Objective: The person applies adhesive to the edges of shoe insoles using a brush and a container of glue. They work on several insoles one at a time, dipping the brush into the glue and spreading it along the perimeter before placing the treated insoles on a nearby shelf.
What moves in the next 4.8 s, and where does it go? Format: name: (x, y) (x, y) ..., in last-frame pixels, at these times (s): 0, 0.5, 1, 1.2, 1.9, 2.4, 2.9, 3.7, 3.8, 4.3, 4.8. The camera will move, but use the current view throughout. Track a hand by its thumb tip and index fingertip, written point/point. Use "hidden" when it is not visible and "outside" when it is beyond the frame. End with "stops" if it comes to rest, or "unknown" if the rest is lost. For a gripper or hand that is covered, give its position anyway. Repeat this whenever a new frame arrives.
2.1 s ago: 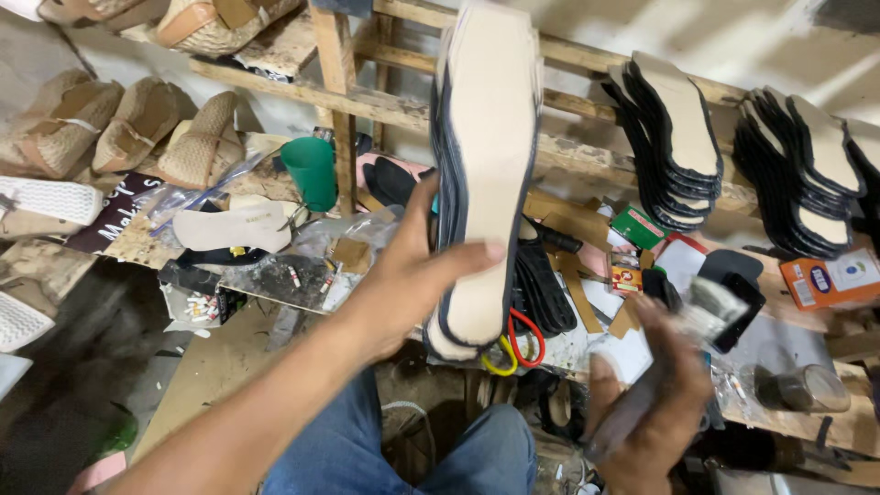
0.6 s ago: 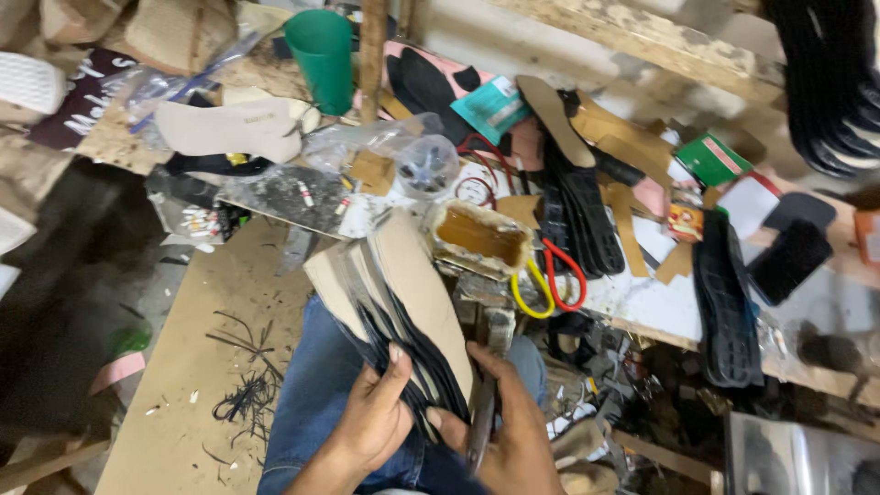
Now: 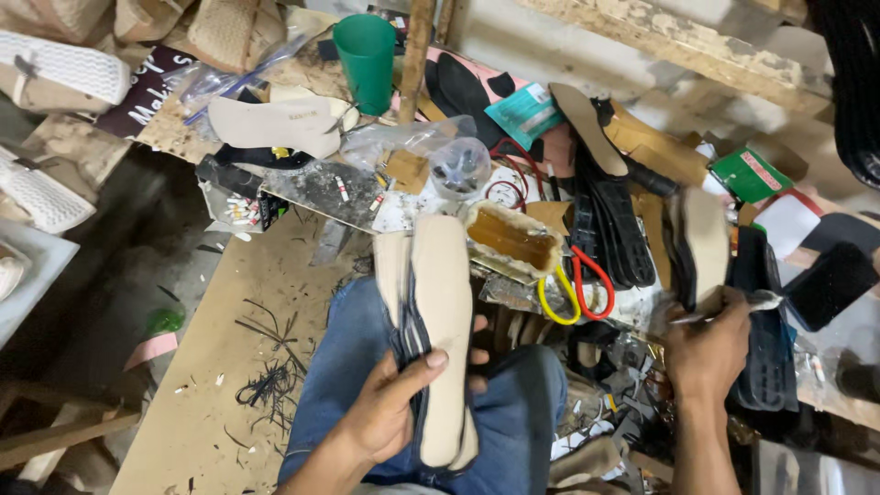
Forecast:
glue brush with dark handle: (722, 309) (487, 380) (723, 302) (659, 299) (538, 217) (585, 258) (594, 272) (520, 323) (516, 342) (512, 347) (490, 358)
stack of beige black-edged insoles: (413, 330) (382, 317) (394, 317) (377, 317) (371, 321) (384, 311) (383, 312) (390, 318) (388, 318) (393, 325) (373, 309)
small bunch of beige black-edged insoles: (701, 258) (656, 266) stops
small bunch of beige black-edged insoles: (443, 337) (422, 310) (687, 259) (685, 273) stops
beige insole with black edge: hidden hidden (424, 332) (416, 329) (402, 350) (415, 340) (418, 341) (428, 350) (426, 352) (426, 359) (409, 348)
left hand: (439, 356)/(463, 322) (395, 327)/(438, 295) (388, 315)/(442, 304) (412, 328)/(437, 311) (391, 358)/(409, 329) (407, 350)/(417, 325) (409, 349)/(421, 324) (415, 382)/(425, 350) (412, 380)/(422, 348) (413, 392)/(423, 364) (390, 376)/(406, 337)
right hand: (675, 308)/(726, 290) (447, 409)/(478, 334) (670, 299)/(722, 276) (630, 295)/(636, 269) (519, 237)/(533, 232) (561, 262)/(565, 268) (562, 276)/(551, 285) (496, 317)/(501, 286) (491, 322)/(486, 294) (475, 332)/(480, 310) (478, 341)/(469, 314)

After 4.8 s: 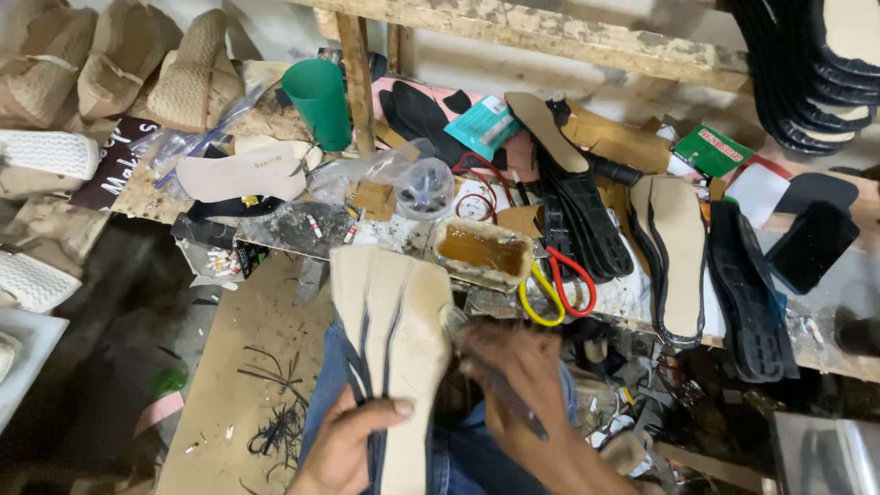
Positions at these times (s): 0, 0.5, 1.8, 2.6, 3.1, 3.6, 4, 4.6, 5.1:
glue brush with dark handle: (495, 378) (519, 228) (534, 324) (527, 301) (529, 334) (511, 246) (530, 245) (562, 287) (535, 295)
stack of beige black-edged insoles: (371, 344) (376, 344) (390, 313) (395, 347) (369, 346) (371, 341) (369, 327) (388, 313) (406, 326)
beige insole with black edge: (414, 378) (425, 369) (435, 339) (440, 377) (418, 368) (422, 361) (428, 342) (440, 326) (454, 345)
left hand: (399, 410)/(410, 367) (407, 371)/(419, 344) (415, 361)/(428, 325) (413, 417)/(423, 371) (394, 403)/(406, 364) (403, 376)/(411, 343) (406, 358)/(421, 324) (423, 355)/(433, 326) (431, 378)/(444, 349)
right hand: (480, 362)/(466, 336) (501, 253)/(514, 250) (490, 333)/(485, 313) (523, 321)/(506, 285) (502, 335)/(496, 311) (502, 263)/(502, 250) (517, 261)/(529, 260) (532, 304)/(519, 282) (513, 308)/(505, 287)

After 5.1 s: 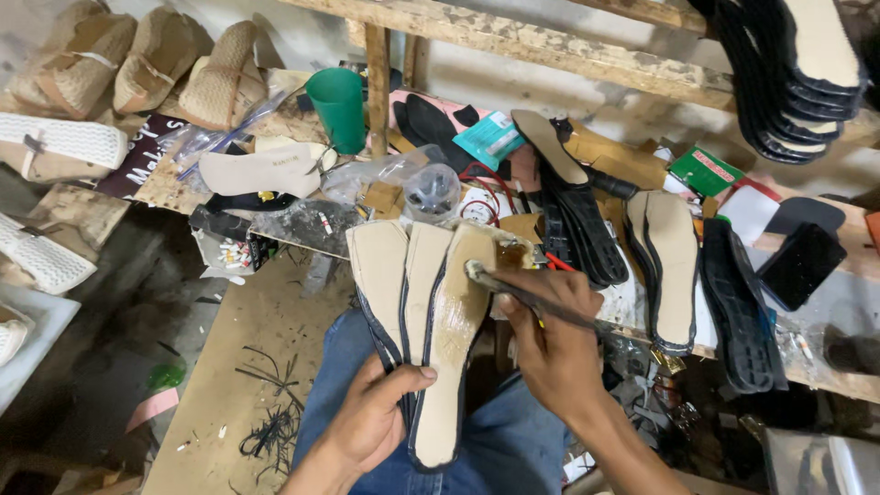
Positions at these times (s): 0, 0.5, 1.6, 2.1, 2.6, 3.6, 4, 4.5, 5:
glue brush with dark handle: (529, 296) (493, 403) (496, 376) (509, 245) (563, 263) (501, 357) (498, 464) (497, 436) (525, 421)
stack of beige black-edged insoles: (404, 323) (387, 319) (388, 330) (355, 329) (371, 327) (398, 333) (347, 319) (321, 307) (327, 294)
beige insole with black edge: (450, 344) (435, 338) (433, 358) (414, 341) (427, 340) (452, 361) (414, 337) (386, 306) (392, 290)
left hand: (426, 375)/(440, 348) (409, 356)/(424, 341) (403, 373)/(420, 353) (393, 350)/(414, 326) (399, 363)/(406, 339) (405, 362)/(440, 350) (391, 350)/(394, 321) (366, 320)/(375, 296) (383, 323)/(380, 293)
right hand: (508, 308)/(501, 288) (462, 413)/(450, 382) (466, 377)/(457, 348) (501, 261)/(500, 249) (534, 280)/(531, 294) (477, 370)/(458, 346) (491, 479)/(466, 451) (472, 435)/(460, 408) (478, 420)/(471, 390)

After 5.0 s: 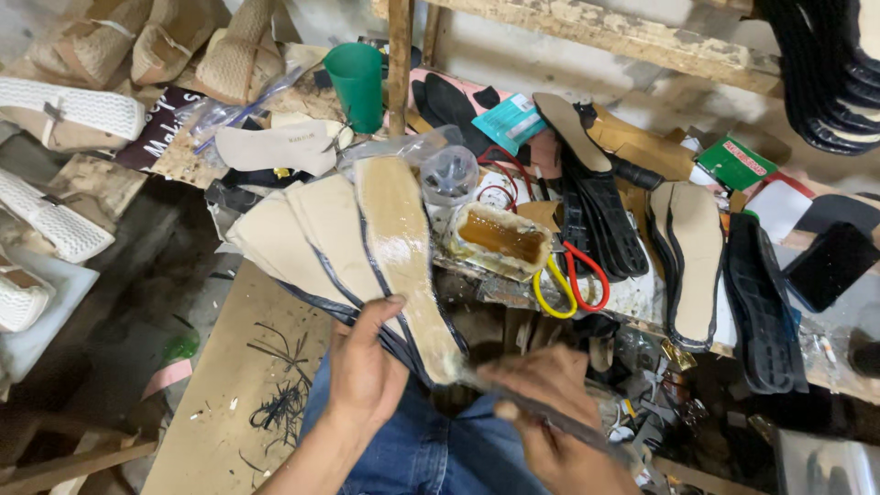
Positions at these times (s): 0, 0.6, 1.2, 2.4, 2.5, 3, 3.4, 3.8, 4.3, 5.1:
glue brush with dark handle: (539, 410) (563, 289) (544, 305) (519, 429) (494, 440) (578, 351) (492, 412) (505, 423) (491, 364) (491, 50)
stack of beige black-edged insoles: (341, 272) (413, 327) (392, 318) (298, 279) (304, 275) (382, 298) (354, 288) (306, 280) (304, 255) (360, 300)
beige insole with black edge: (407, 271) (477, 334) (453, 339) (374, 269) (380, 269) (451, 313) (423, 305) (380, 286) (405, 233) outside
left hand: (396, 304)/(394, 273) (450, 377)/(462, 357) (423, 370)/(439, 338) (359, 287)/(365, 267) (364, 294)/(371, 276) (420, 339)/(430, 315) (401, 322)/(412, 301) (361, 297)/(369, 279) (372, 269)/(382, 240) (388, 315)/(417, 302)
right hand: (490, 406)/(484, 376) (533, 287)/(531, 260) (530, 310)/(517, 280) (484, 434)/(473, 397) (480, 440)/(467, 396) (525, 340)/(522, 308) (478, 418)/(452, 379) (488, 429)/(469, 377) (454, 364)/(515, 296) (447, 99)/outside

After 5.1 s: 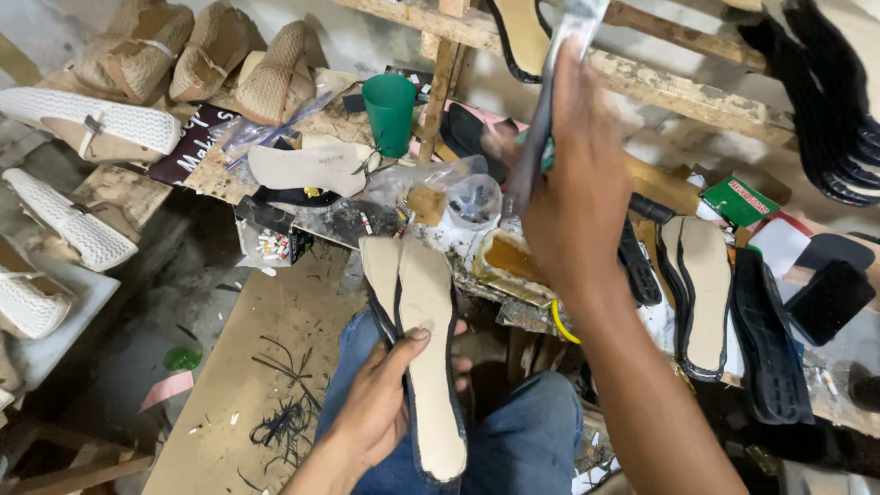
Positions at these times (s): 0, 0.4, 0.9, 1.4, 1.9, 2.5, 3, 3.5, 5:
glue brush with dark handle: (547, 103) (602, 319) (566, 253) (610, 261) (586, 324) (615, 336) (589, 361) (581, 351) (595, 368)
stack of beige black-edged insoles: (392, 323) (399, 322) (401, 327) (426, 325) (441, 327) (455, 336) (432, 333) (449, 343) (449, 318)
beige insole with black edge: (429, 357) (433, 354) (432, 366) (456, 361) (467, 373) (475, 382) (460, 383) (472, 395) (484, 350)
left hand: (421, 339)/(444, 326) (425, 340)/(451, 338) (423, 354)/(456, 359) (445, 360)/(472, 348) (450, 386)/(461, 359) (461, 400)/(475, 352) (443, 399)/(457, 359) (450, 410)/(467, 360) (462, 382)/(476, 346)
right hand: (498, 142)/(578, 51) (572, 300)/(580, 260) (548, 270)/(544, 254) (580, 278)/(584, 278) (564, 329)/(560, 298) (569, 324)/(568, 303) (548, 367)/(536, 349) (559, 353)/(553, 330) (539, 368)/(533, 346)

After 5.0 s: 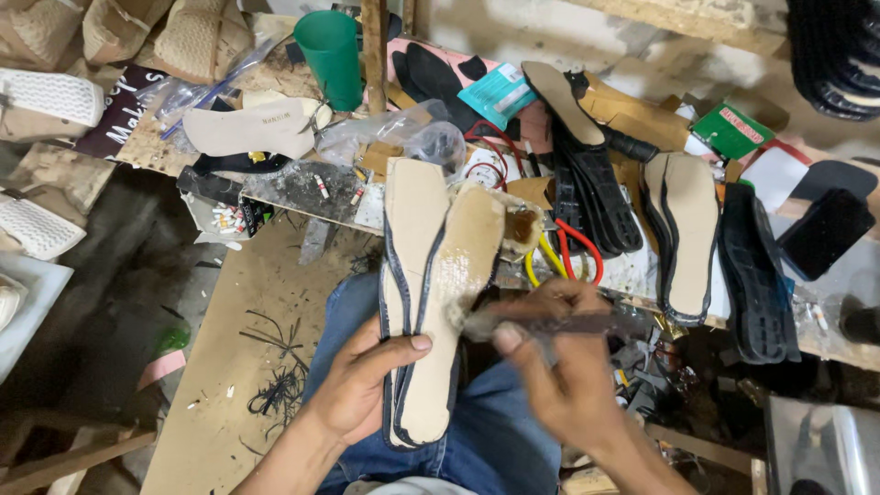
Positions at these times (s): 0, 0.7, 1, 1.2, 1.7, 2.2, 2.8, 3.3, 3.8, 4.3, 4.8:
glue brush with dark handle: (557, 326) (500, 425) (549, 298) (495, 393) (450, 411) (522, 429) (567, 291) (501, 407) (510, 352) (548, 20) hidden
stack of beige black-edged insoles: (407, 282) (393, 277) (402, 278) (380, 274) (339, 262) (337, 257) (404, 286) (369, 281) (304, 232) (389, 291) (366, 297)
beige insole with black edge: (447, 313) (441, 307) (449, 316) (433, 298) (397, 269) (403, 266) (454, 319) (428, 301) (405, 217) hidden hidden
left hand: (422, 349)/(440, 309) (409, 326)/(422, 305) (414, 337)/(430, 309) (401, 322)/(418, 298) (373, 291)/(382, 268) (378, 298)/(382, 271) (419, 348)/(433, 313) (397, 321)/(409, 293) (401, 279)/(409, 238) (405, 310)/(417, 279) (375, 311)/(392, 288)
right hand: (498, 330)/(490, 307) (466, 433)/(448, 403) (526, 300)/(509, 271) (465, 386)/(451, 354) (480, 452)/(437, 423) (477, 440)/(466, 407) (507, 305)/(507, 293) (491, 403)/(453, 377) (460, 364)/(540, 289) (544, 25)/outside unknown

